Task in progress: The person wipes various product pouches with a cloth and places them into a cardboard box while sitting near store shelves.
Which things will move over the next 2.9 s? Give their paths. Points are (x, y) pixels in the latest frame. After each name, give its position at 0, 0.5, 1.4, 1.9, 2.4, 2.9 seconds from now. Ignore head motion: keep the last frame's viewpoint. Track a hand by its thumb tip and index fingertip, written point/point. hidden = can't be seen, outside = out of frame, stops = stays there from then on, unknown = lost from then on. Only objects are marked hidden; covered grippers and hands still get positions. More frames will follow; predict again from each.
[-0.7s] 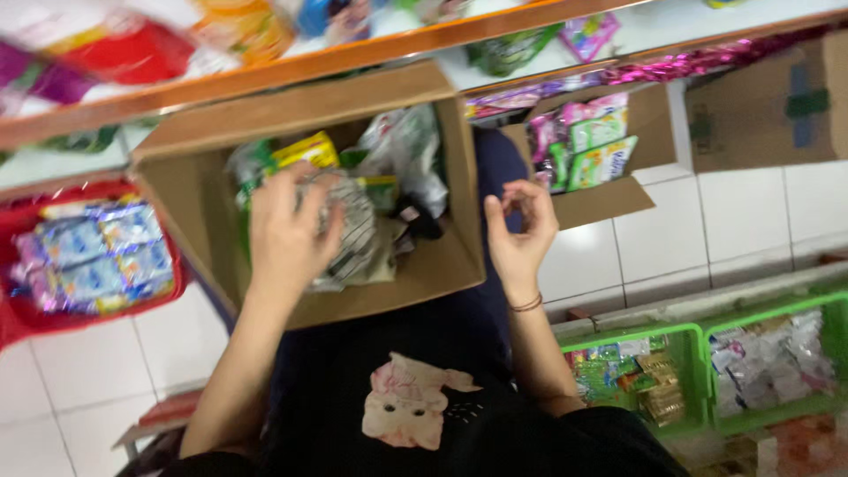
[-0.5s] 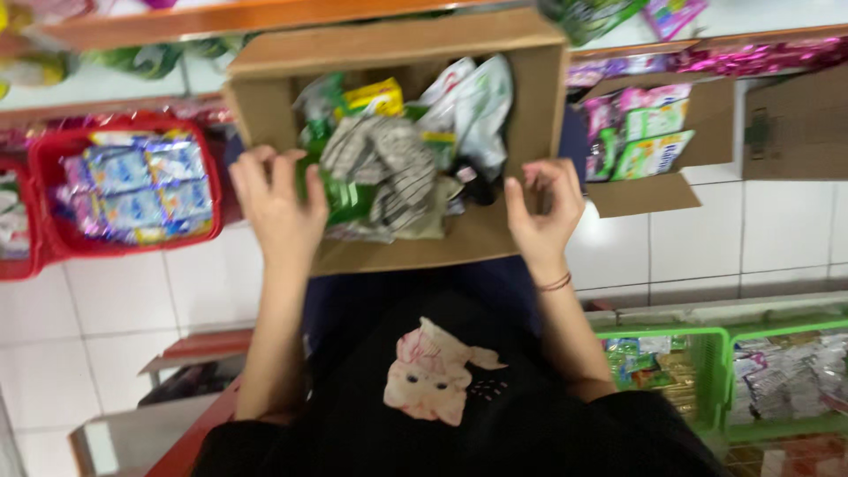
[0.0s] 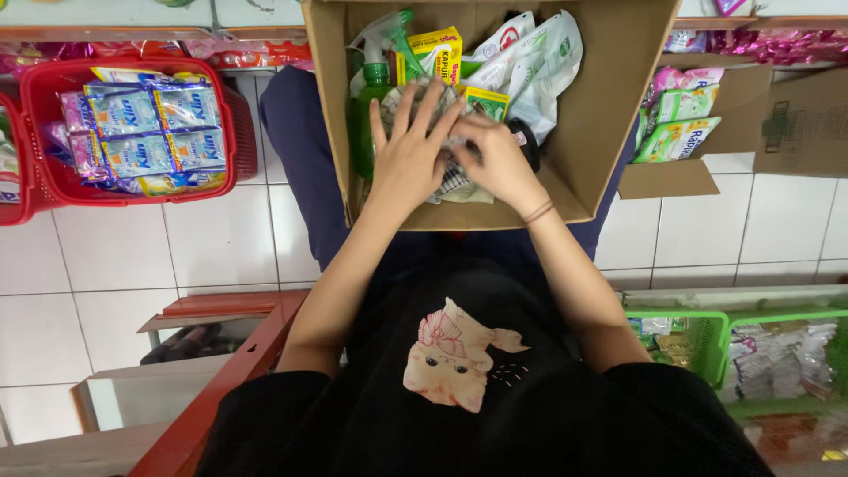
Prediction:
checkered cloth: (435, 139) (448, 156) (446, 158) (431, 151) (398, 76) (397, 106)
olive green cloth: (470, 189) (470, 189) (470, 189) (481, 156) (457, 157) (473, 129)
yellow chalk box: (432, 60) (432, 60) (484, 51) (490, 48) (490, 48) hidden
left hand: (439, 155)/(456, 104) (454, 197)/(444, 170) (457, 200)/(442, 177) (423, 182)/(401, 170) (372, 101)/(388, 60) (480, 161)/(456, 83)
right hand: (455, 151)/(450, 131) (470, 115)/(469, 74) (506, 31)/(519, 22) (463, 124)/(461, 110) (465, 149)/(467, 128) (499, 133)/(493, 99)

